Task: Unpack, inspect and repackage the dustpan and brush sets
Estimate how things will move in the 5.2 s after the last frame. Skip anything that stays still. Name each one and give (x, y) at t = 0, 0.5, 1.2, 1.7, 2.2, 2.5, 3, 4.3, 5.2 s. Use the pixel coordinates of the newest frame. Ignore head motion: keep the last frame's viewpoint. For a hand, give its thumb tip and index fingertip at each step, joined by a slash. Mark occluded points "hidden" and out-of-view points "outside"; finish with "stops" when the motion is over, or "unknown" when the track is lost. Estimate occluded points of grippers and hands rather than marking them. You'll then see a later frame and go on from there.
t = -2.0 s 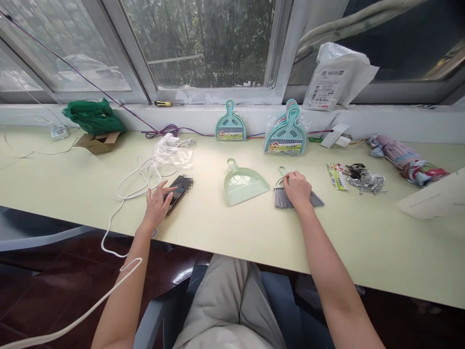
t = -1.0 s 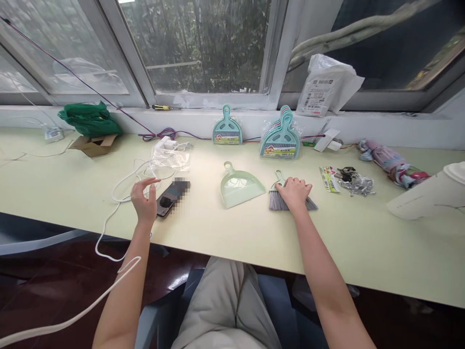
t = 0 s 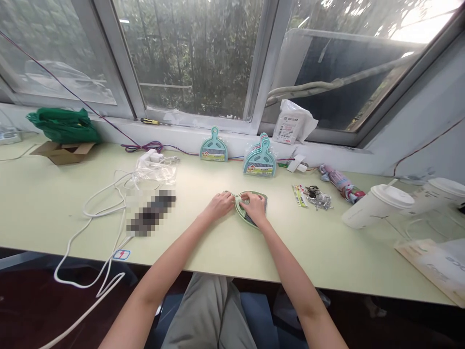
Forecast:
light green dustpan: (248, 211) (244, 210) (227, 189) (209, 180) (217, 183) (220, 185) (230, 189) (229, 176) (230, 175)
green brush with grey bristles: (251, 207) (249, 205) (230, 190) (213, 180) (221, 183) (223, 186) (232, 188) (225, 173) (226, 173)
colourful paper label: (300, 196) (300, 196) (301, 193) (261, 196) (263, 196) (258, 195) (238, 192) (229, 177) (229, 177)
left hand: (233, 203)/(235, 202) (231, 202)/(235, 203) (220, 189)/(222, 188) (205, 183)/(207, 179) (214, 186)/(214, 182) (217, 188)/(216, 184) (229, 191)/(227, 187) (225, 181)/(220, 176) (225, 180)/(220, 175)
right hand: (243, 201)/(241, 198) (240, 202)/(238, 198) (287, 195)/(291, 188) (256, 197)/(253, 197) (257, 198)/(252, 193) (256, 198)/(256, 193) (237, 195)/(238, 187) (234, 177)/(236, 174) (233, 180)/(238, 177)

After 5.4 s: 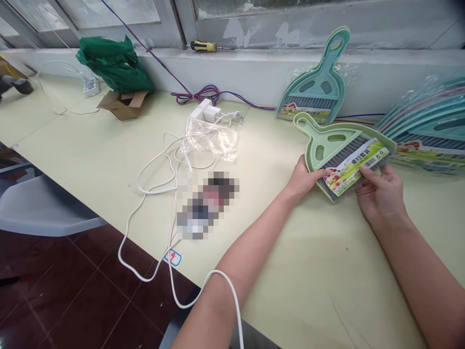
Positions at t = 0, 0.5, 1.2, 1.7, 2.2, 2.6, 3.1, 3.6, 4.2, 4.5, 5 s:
light green dustpan: (342, 156) (341, 157) (342, 156) (342, 156) (338, 156) (340, 157) (364, 199) (357, 206) (389, 197) (401, 193) (450, 191)
green brush with grey bristles: (343, 154) (341, 154) (343, 153) (342, 153) (339, 153) (342, 153) (368, 195) (361, 203) (392, 193) (402, 188) (452, 189)
colourful paper label: (356, 167) (355, 166) (355, 167) (356, 167) (351, 164) (351, 164) (380, 211) (373, 217) (398, 209) (410, 205) (463, 212)
clear plastic bag: (214, 141) (214, 141) (214, 141) (214, 141) (216, 140) (259, 152) (285, 170) (284, 162) (388, 155) (434, 178) outside
left hand: (338, 170)/(321, 153) (337, 169)/(321, 153) (338, 172)/(321, 153) (333, 174)/(308, 151) (243, 150)/(237, 131) (248, 157)/(262, 154) (286, 177)/(285, 176) (287, 161)/(283, 161) (335, 159)/(305, 145) (357, 179)/(360, 177) (424, 214)/(410, 201)
right hand: (359, 170)/(373, 166) (361, 167)/(366, 165) (358, 169)/(366, 164) (362, 168)/(367, 160) (362, 167)/(364, 157) (366, 167)/(368, 158) (400, 214)/(401, 203) (392, 219)/(393, 206) (416, 216)/(411, 204) (433, 218)/(425, 207) outside/(457, 208)

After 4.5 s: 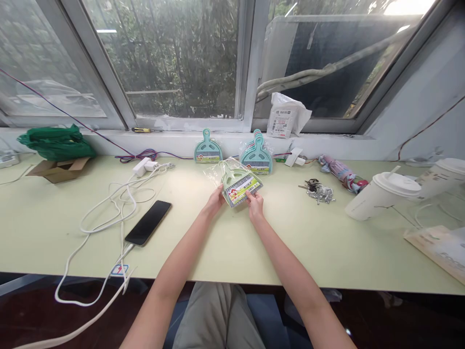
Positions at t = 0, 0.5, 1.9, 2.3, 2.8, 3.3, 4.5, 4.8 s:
light green dustpan: (238, 185) (243, 179) (248, 182) (232, 180) (231, 182) (226, 185) stops
green brush with grey bristles: (238, 183) (243, 179) (248, 181) (232, 180) (231, 181) (226, 184) stops
colourful paper label: (243, 189) (248, 185) (250, 188) (236, 185) (233, 186) (228, 190) stops
clear plastic bag: (229, 175) (237, 177) (245, 182) (232, 184) (230, 183) (226, 186) stops
left hand: (223, 184)/(228, 184) (235, 188)/(239, 187) (242, 195)/(243, 190) (225, 190)/(224, 187) (220, 191)/(220, 187) (214, 191)/(216, 189) stops
right hand: (245, 190)/(248, 189) (250, 187)/(252, 185) (252, 190)/(257, 190) (247, 187)/(243, 191) (253, 191)/(247, 189) (243, 195)/(241, 196) (244, 195)/(242, 198) (242, 196)/(244, 200)

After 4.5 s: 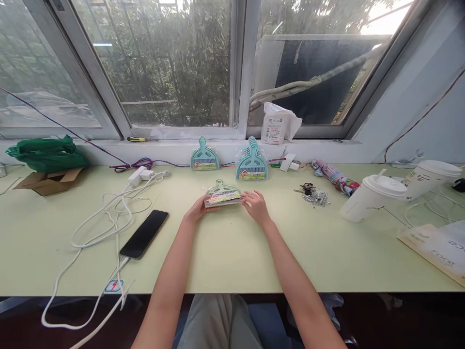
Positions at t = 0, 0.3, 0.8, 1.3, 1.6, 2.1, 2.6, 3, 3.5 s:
light green dustpan: (222, 195) (223, 195) (222, 195) (221, 194) (222, 194) (230, 197) (241, 186) (254, 171) (252, 164)
green brush with grey bristles: (222, 194) (223, 194) (222, 194) (221, 193) (222, 193) (230, 195) (241, 187) (254, 172) (252, 165)
colourful paper label: (223, 198) (224, 198) (222, 198) (222, 198) (221, 198) (232, 204) (242, 195) (253, 179) (251, 172)
clear plastic bag: (222, 195) (223, 195) (222, 196) (221, 195) (221, 195) (229, 197) (241, 188) (253, 172) (252, 165)
left hand: (211, 196)/(216, 194) (211, 198)/(215, 196) (210, 199)/(214, 196) (209, 199)/(213, 194) (209, 198)/(214, 195) (223, 206)/(223, 194) (232, 199)/(229, 193) (243, 179)/(237, 169) (245, 173)/(237, 164)
right hand: (242, 201)/(240, 204) (239, 202)/(242, 206) (239, 200)/(241, 201) (241, 200)/(241, 199) (242, 198)/(245, 202) (247, 196)/(249, 191) (256, 192)/(257, 187) (268, 177)/(267, 173) (265, 173)/(271, 161)

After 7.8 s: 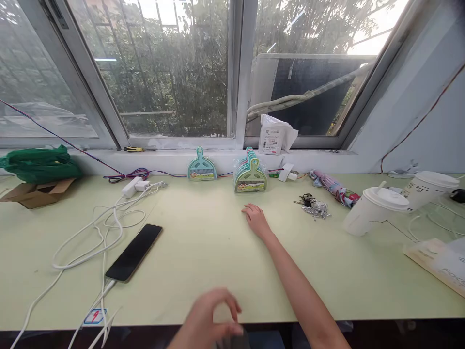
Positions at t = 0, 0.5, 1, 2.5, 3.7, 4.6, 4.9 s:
packaged blue dustpan and brush set: (201, 169) (202, 167) hidden (213, 198) (199, 199) stops
left hand: (241, 325)/(236, 321) (197, 177)/(190, 175) unknown
right hand: (249, 215)/(241, 213) (248, 212)/(240, 210) (247, 211)/(240, 207) (221, 213)/(216, 211) (240, 187)/(237, 176) (248, 183)/(243, 172) (246, 184)/(243, 173)

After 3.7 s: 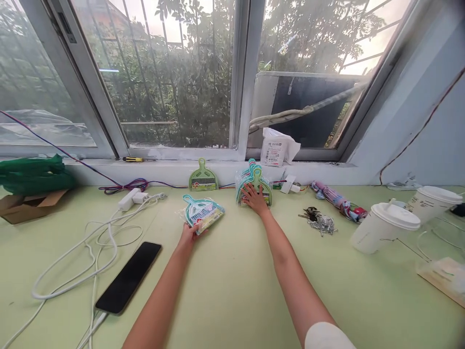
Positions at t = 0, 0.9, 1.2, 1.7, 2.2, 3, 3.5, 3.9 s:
packaged blue dustpan and brush set: (203, 213) (203, 214) (203, 214) (203, 214) (209, 213) (227, 221) (237, 225) (232, 233)
left hand: (202, 223)/(196, 217) (202, 222)/(197, 217) (202, 222)/(197, 217) (202, 221)/(197, 216) (206, 223)/(202, 216) (224, 237)/(215, 224) (224, 230)/(220, 221) (205, 221)/(206, 221)
right hand: (243, 200)/(240, 189) (251, 196)/(247, 184) (250, 196)/(247, 186) (254, 198)/(248, 187) (245, 206)/(239, 197) (238, 237)/(235, 240) (244, 232)/(247, 230) (244, 235)/(247, 229)

